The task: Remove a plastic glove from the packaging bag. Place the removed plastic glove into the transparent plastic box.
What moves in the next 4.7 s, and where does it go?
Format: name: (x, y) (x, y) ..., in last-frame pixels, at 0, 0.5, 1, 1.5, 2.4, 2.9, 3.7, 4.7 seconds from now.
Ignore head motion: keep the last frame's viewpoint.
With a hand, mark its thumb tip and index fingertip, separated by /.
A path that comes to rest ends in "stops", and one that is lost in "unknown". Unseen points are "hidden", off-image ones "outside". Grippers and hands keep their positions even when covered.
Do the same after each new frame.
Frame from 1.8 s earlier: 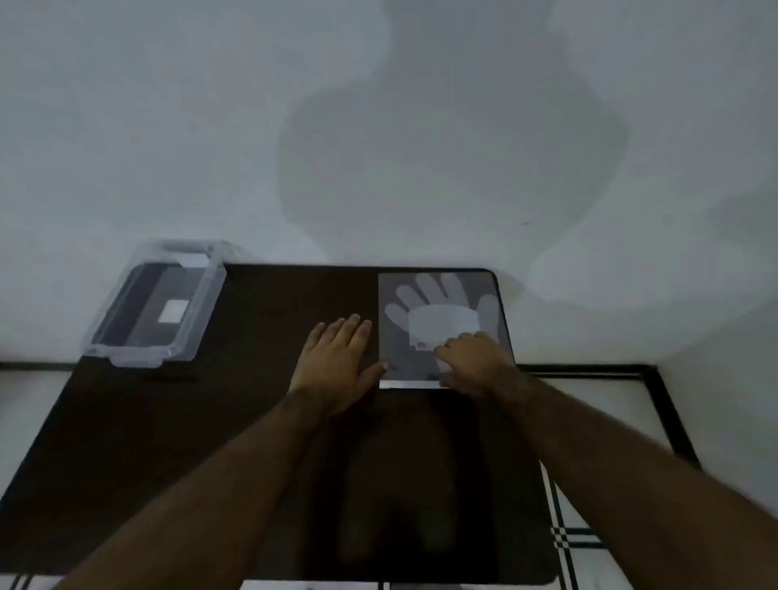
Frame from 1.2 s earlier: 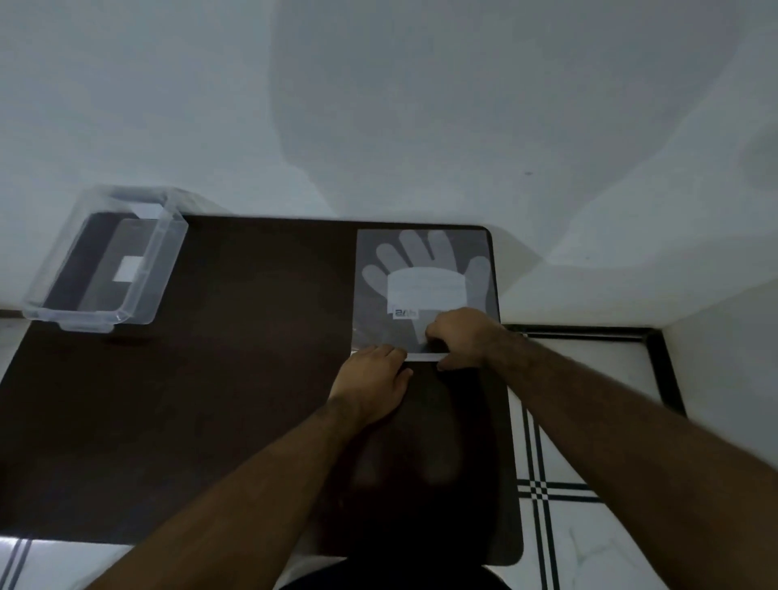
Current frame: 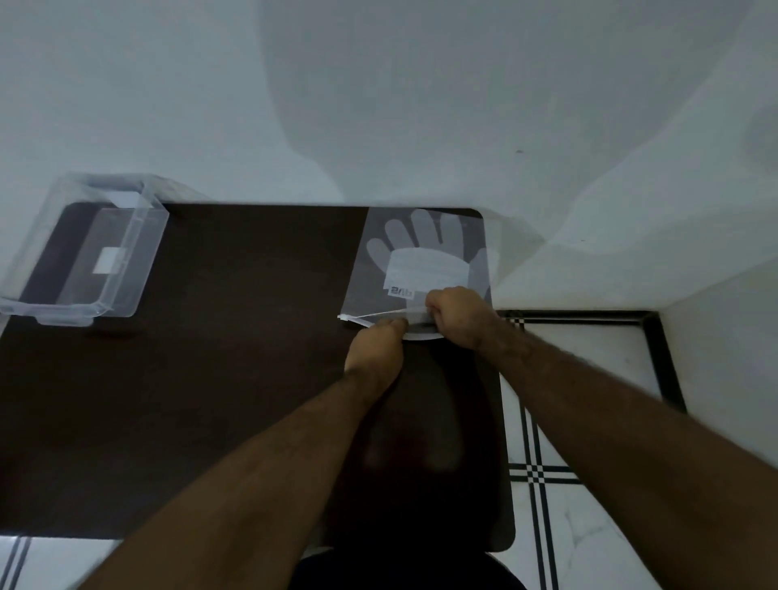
clear plastic glove: (424, 264) (424, 264) (422, 264) (422, 263) (414, 264) (406, 312) (386, 415) (370, 418)
left hand: (396, 333)/(405, 326) (402, 315)/(402, 320) (406, 313)/(405, 321) (409, 306)/(406, 311) (407, 313)/(409, 312) (393, 372)/(396, 367) (342, 503)/(342, 490) (288, 505)/(297, 481)
right hand: (432, 311)/(435, 318) (435, 303)/(437, 306) (437, 299)/(437, 304) (437, 296)/(437, 304) (413, 268)/(415, 271) (407, 288)/(417, 271) (377, 362)/(380, 345) (323, 505)/(343, 485)

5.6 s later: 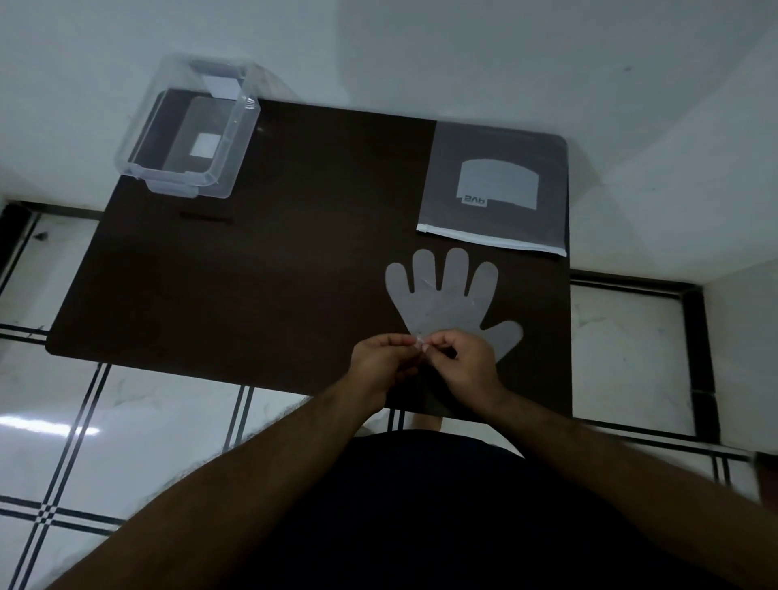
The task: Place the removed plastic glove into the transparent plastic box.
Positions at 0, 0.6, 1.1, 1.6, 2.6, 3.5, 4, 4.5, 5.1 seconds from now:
clear plastic glove: (446, 311) (435, 319) (434, 320) (436, 310) (466, 206) (182, 32) outside outside (182, 94)
clear plastic glove: hidden (404, 354) (409, 357) (397, 321) (428, 302) stops
left hand: (418, 351)/(417, 344) (392, 354)/(391, 353) (404, 363)/(406, 339) (417, 362)/(409, 354) (446, 171)/(451, 152) outside outside outside (161, 137)/(168, 138)
right hand: (426, 347)/(423, 343) (443, 333)/(442, 332) (447, 336)/(444, 333) (450, 317)/(447, 314) (453, 74)/(453, 16) outside outside (127, 11)/(133, 12) (189, 144)/(193, 144)

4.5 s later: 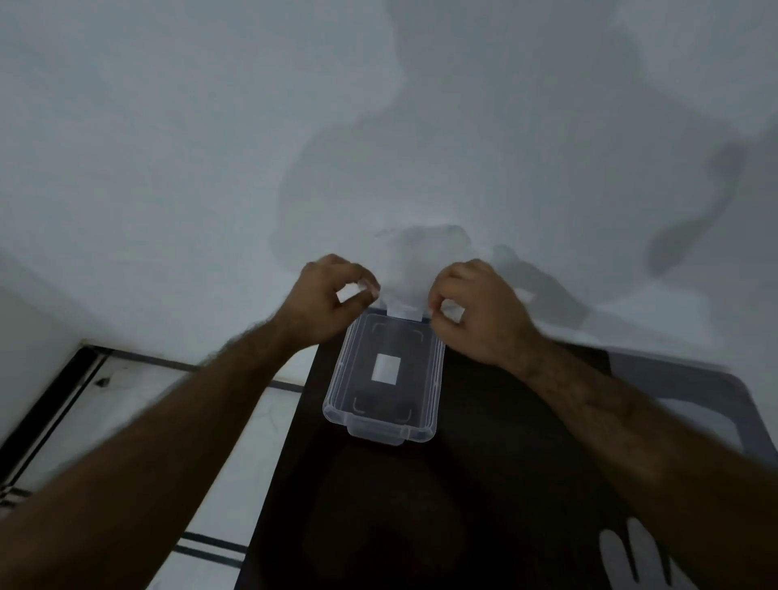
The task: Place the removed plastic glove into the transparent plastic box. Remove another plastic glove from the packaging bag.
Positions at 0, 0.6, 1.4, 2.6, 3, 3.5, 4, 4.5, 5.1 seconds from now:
clear plastic glove: (411, 270) (396, 335) (392, 353) (395, 353) (391, 364) stops
clear plastic glove: (638, 566) (638, 566) (638, 566) (638, 566) (638, 566) (638, 566) outside outside (545, 488)
left hand: (371, 291)/(374, 290) (367, 375)/(368, 371) (357, 400)/(361, 390) (361, 374)/(363, 362) (397, 396)/(390, 395) outside outside outside (573, 549)/(585, 543)
right hand: (437, 317)/(437, 314) (408, 392)/(411, 391) (391, 404)/(399, 388) (400, 402)/(407, 386) (442, 422)/(445, 419) outside outside outside (664, 578)/(659, 564)

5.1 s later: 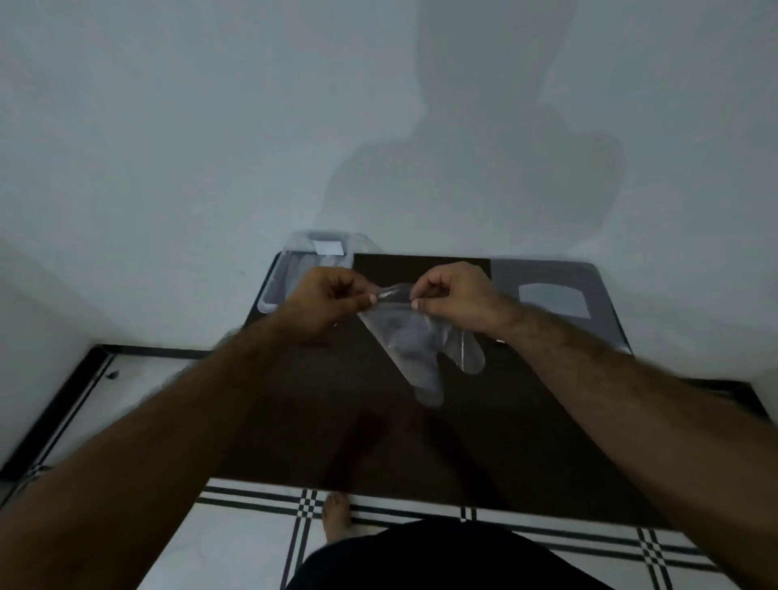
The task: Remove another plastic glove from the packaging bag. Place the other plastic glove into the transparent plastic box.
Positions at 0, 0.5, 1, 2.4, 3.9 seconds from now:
clear plastic glove: (416, 335) (329, 257) (292, 193) (317, 277) (326, 285)
left hand: (369, 303)/(373, 297) (289, 229)/(289, 228) (262, 178)/(265, 180) (286, 293)/(290, 291) (311, 268)/(318, 258)
right hand: (416, 307)/(414, 300) (330, 212)/(328, 208) (306, 175)/(309, 173) (320, 304)/(326, 304) (324, 294)/(319, 285)

